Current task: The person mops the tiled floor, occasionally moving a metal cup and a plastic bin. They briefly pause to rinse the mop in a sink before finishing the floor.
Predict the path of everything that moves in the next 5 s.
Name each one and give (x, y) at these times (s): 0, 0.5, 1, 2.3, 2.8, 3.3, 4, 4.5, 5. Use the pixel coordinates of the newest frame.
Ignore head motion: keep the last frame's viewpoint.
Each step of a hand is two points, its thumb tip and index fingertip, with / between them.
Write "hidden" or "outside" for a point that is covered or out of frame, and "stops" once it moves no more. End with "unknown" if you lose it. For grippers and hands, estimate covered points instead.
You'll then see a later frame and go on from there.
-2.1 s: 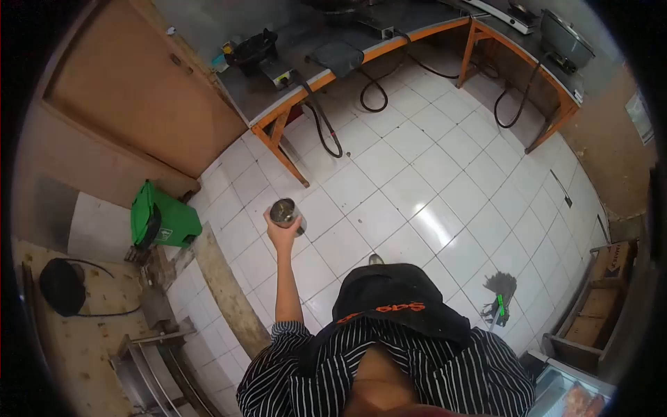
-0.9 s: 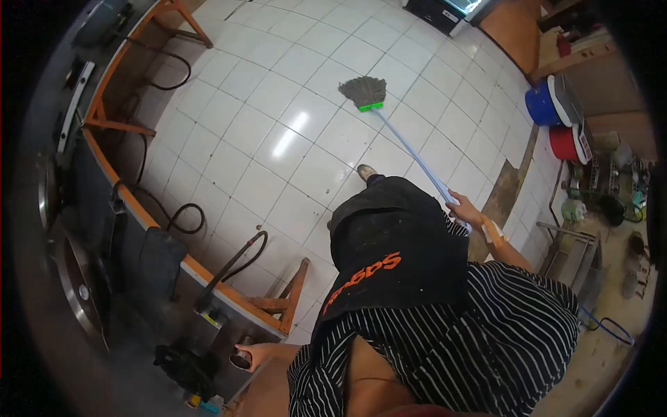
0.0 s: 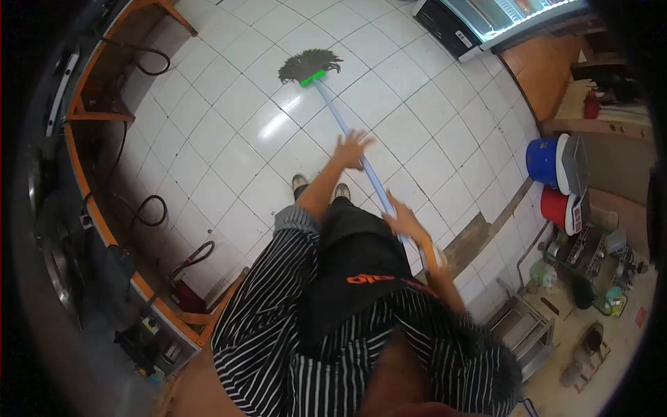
string mop with blue handle and green clamp: (340, 120) (330, 75) (334, 42) (306, 43) (353, 27) outside outside outside (495, 14)
left hand: (361, 169)/(372, 141) (367, 126)/(365, 119) (376, 87)/(372, 81) (312, 76)/(308, 75) (343, 60)/(341, 58) (450, 7)/(451, 4) (511, 29)/(513, 28) (474, 22)/(474, 20) (494, 47)/(496, 46)
right hand: (383, 218)/(388, 192) (397, 151)/(395, 136) (410, 72)/(408, 65) outside outside outside unknown

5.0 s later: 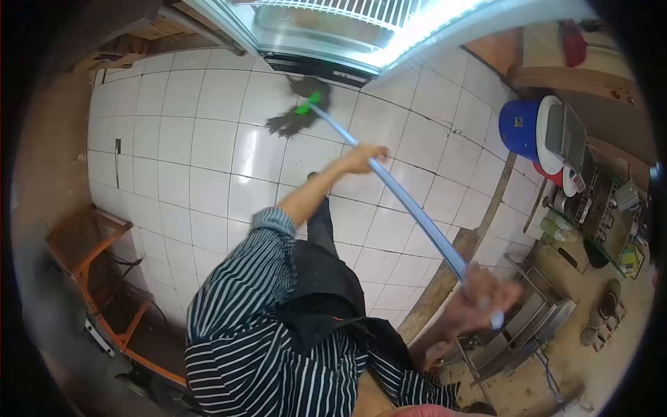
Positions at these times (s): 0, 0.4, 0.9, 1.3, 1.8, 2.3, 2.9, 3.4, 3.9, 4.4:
string mop with blue handle and green clamp: (348, 138) (324, 114) (347, 112) (297, 114) (235, 199) (206, 161) (221, 306) (223, 297) (235, 242) (236, 329)
left hand: (383, 164)/(387, 157) (365, 153)/(371, 143) (390, 152)/(391, 145) (361, 131)/(359, 126) (250, 195)/(248, 189) (275, 123)/(271, 118) (254, 266)/(247, 265) (261, 240)/(258, 238) (296, 179)/(292, 180) (266, 283)/(261, 286)
right hand: (506, 284)/(497, 290) (524, 241)/(509, 247) (537, 261)/(523, 269) (549, 196)/(536, 210) (260, 179)/(270, 184) (252, 277)/(271, 284) (225, 334)/(229, 334) (220, 388)/(223, 379) (248, 375)/(251, 360) (247, 400)/(241, 388)

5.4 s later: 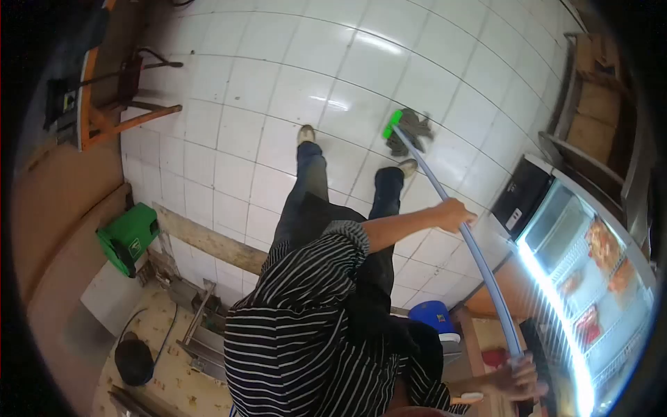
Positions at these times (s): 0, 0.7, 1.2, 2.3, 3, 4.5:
string mop with blue handle and green clamp: (428, 173) (218, 116) (369, 188) (150, 148) (322, 210) (247, 164)
left hand: (463, 230)/(463, 224) (270, 133)/(271, 129) (412, 230)/(416, 229) (204, 137)/(201, 139) (370, 250)/(375, 247) (294, 215)/(297, 211)
right hand: (533, 383)/(519, 385) (368, 205)/(373, 210) (467, 416)/(467, 412) (201, 303)/(207, 291) outside (237, 353)/(248, 345)

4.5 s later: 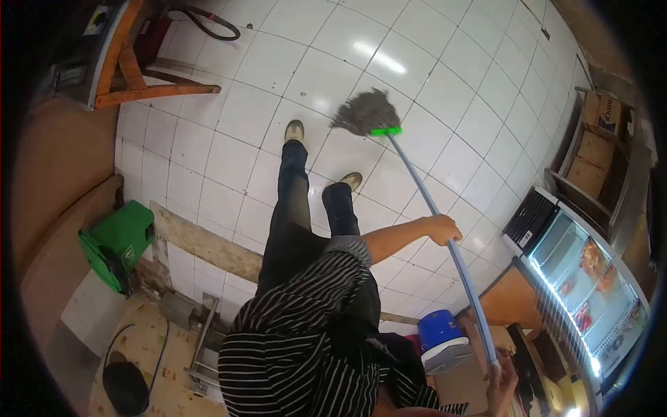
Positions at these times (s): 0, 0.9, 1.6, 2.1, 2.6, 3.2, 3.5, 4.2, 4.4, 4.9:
string mop with blue handle and green clamp: (422, 188) (284, 75) (311, 83) (208, 57) (252, 74) (324, 109) (275, 39) (449, 230) (451, 243) (436, 241)
left hand: (447, 242)/(452, 238) (325, 103)/(322, 99) (366, 133)/(372, 127) (214, 63)/(210, 61) (301, 109)/(303, 107) (370, 166)/(369, 162) (297, 79)/(296, 76) (431, 271)/(437, 270) (415, 270)/(418, 276) (395, 258)/(395, 264)
right hand: (497, 364)/(502, 353) (407, 189)/(409, 175) (481, 240)/(486, 232) (243, 75)/(247, 70) (386, 163)/(386, 156) (433, 289)/(435, 284) (350, 150)/(355, 140) (446, 383)/(444, 376) (398, 373)/(398, 366) (346, 351)/(341, 341)

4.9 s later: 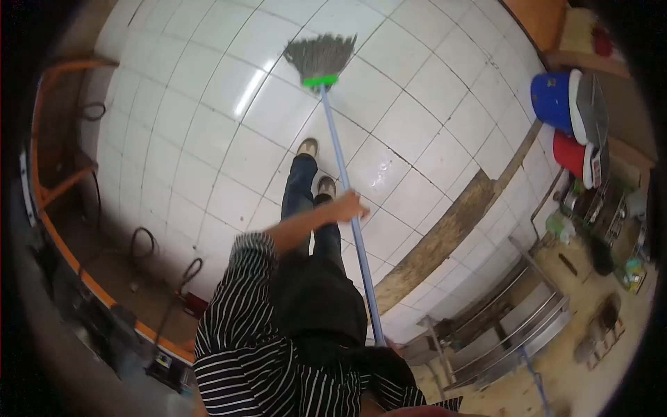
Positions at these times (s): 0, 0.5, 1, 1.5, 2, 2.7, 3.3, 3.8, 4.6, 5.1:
string mop with blue handle and green clamp: (340, 160) (348, 96) (323, 167) (403, 36) (437, 27) outside outside outside outside outside
left hand: (353, 214)/(361, 217) (347, 152)/(352, 150) (323, 235)/(332, 235) (390, 92)/(399, 94) (452, 88)/(460, 85) (430, 7)/(427, 2) (485, 32)/(489, 29) (484, 8)/(488, 5) outside outside
right hand: (384, 345)/(381, 336) (347, 299)/(342, 293) (340, 364)/(339, 356) (430, 210)/(416, 206) (557, 187)/(543, 191) (566, 32)/(558, 34) (603, 91)/(595, 94) (586, 49)/(580, 51) unknown

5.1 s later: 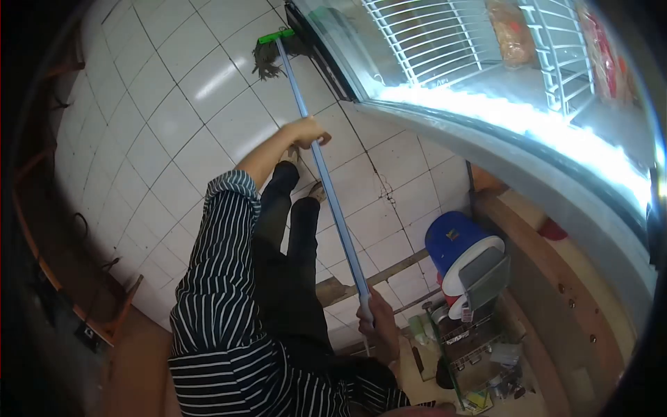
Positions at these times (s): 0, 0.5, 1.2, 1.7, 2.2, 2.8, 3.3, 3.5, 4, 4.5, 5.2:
string mop with blue handle and green clamp: (301, 104) (328, 178) (311, 182) (264, 190) (137, 171) (138, 281) (178, 327) (167, 329) (133, 327) (148, 329) (146, 360)
left hand: (310, 145)/(318, 143) (347, 233)/(354, 232) (337, 218)/(346, 212) (308, 219)/(311, 213) (187, 184)/(182, 172) (174, 263)/(172, 261) (232, 324)/(231, 321) (215, 330)/(212, 327) (152, 312)/(150, 310) (171, 317)/(169, 316) (106, 341)/(110, 348)
right hand: (373, 300)/(364, 287) (399, 377)/(401, 366) (374, 358)/(376, 346) (327, 355)/(329, 343) (184, 278)/(190, 260) (184, 333)/(178, 319) outside outside/(188, 416) (146, 365)/(143, 360) (175, 369)/(171, 364) (157, 396)/(153, 392)

